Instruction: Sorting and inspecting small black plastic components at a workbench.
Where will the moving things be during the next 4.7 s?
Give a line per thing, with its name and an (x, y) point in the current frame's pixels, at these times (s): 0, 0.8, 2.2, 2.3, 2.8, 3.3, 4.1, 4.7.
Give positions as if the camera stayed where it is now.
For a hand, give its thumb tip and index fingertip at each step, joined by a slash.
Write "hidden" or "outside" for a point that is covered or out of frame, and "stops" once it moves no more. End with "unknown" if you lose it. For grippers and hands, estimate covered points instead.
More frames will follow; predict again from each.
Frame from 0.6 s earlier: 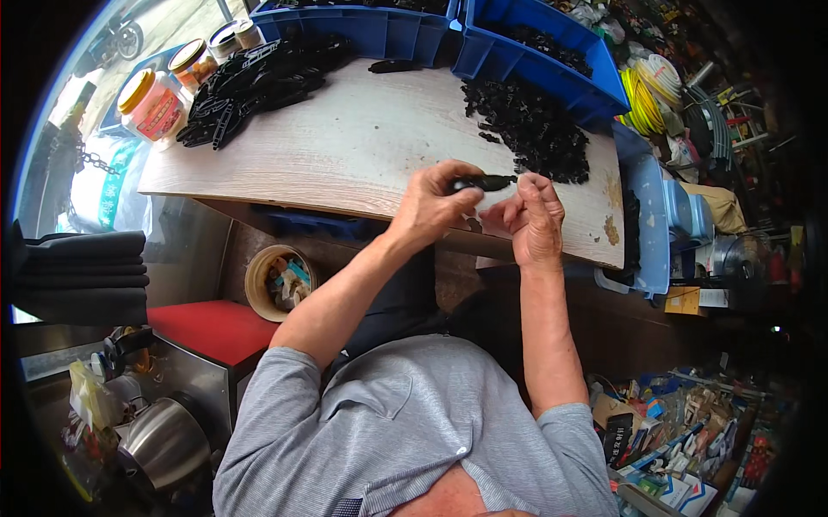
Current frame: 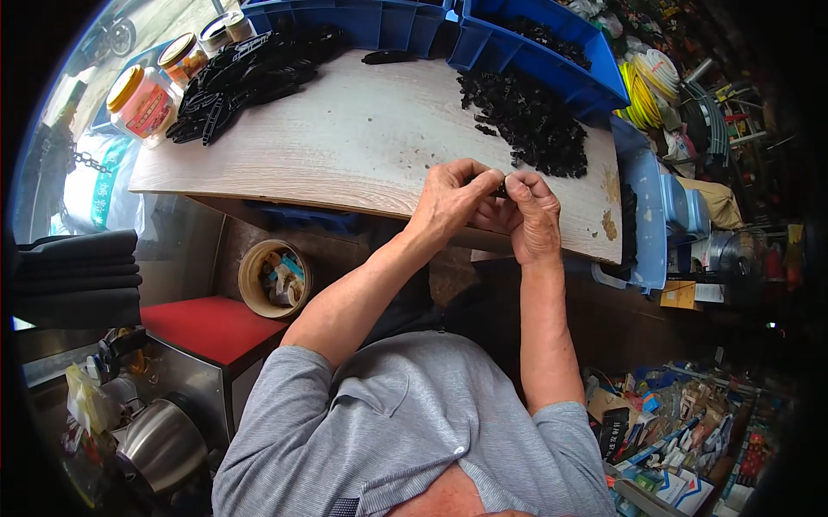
long black plastic piece: (495, 190) (489, 186) (608, 188) (623, 198) hidden hidden hidden hidden
long black plastic piece: (387, 57) (387, 57) (387, 57) (387, 57) (387, 57) (387, 57) (395, 61) (426, 86)
left hand: (496, 179)/(496, 183) (496, 197)/(497, 186) (473, 131)/(475, 129) (478, 133)/(478, 130) (499, 170)/(500, 176) (498, 168)/(501, 175) (381, 58)/(376, 52) (418, 96)/(420, 78)
right hand: (514, 181)/(513, 180) (520, 181)/(517, 178) (622, 193)/(603, 202) (638, 199)/(621, 205) (523, 172)/(519, 167) (527, 173)/(520, 171) (528, 180)/(524, 181) (536, 178)/(530, 177)

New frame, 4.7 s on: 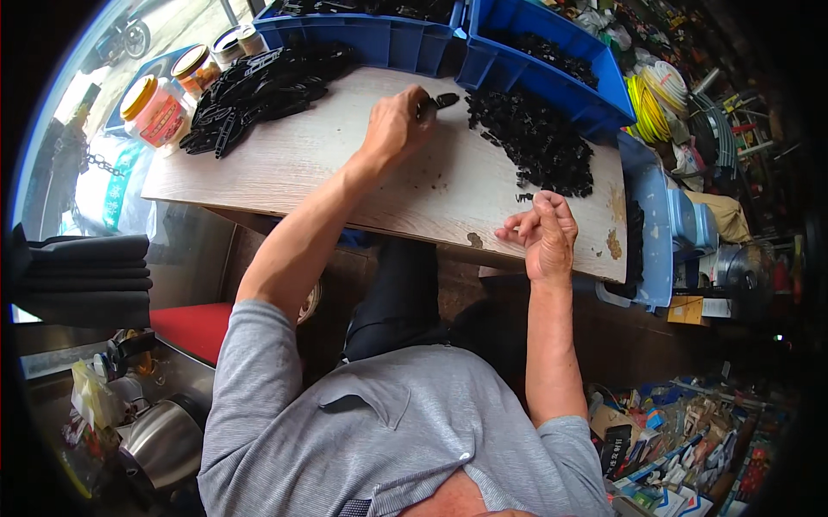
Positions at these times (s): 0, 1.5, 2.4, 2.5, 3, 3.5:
long black plastic piece: (435, 103) (512, 212) (525, 207) (532, 201) hidden hidden
left hand: (426, 113)/(429, 96) (510, 203)/(510, 206) (285, 110)/(287, 95) (289, 113)/(289, 99) (390, 159)/(401, 139) (402, 163)/(401, 145)
right hand: (541, 197)/(536, 196) (528, 199)/(530, 218) (547, 201)/(542, 222) (554, 200)/(548, 227) (614, 209)/(603, 214) (522, 179)/(527, 185)

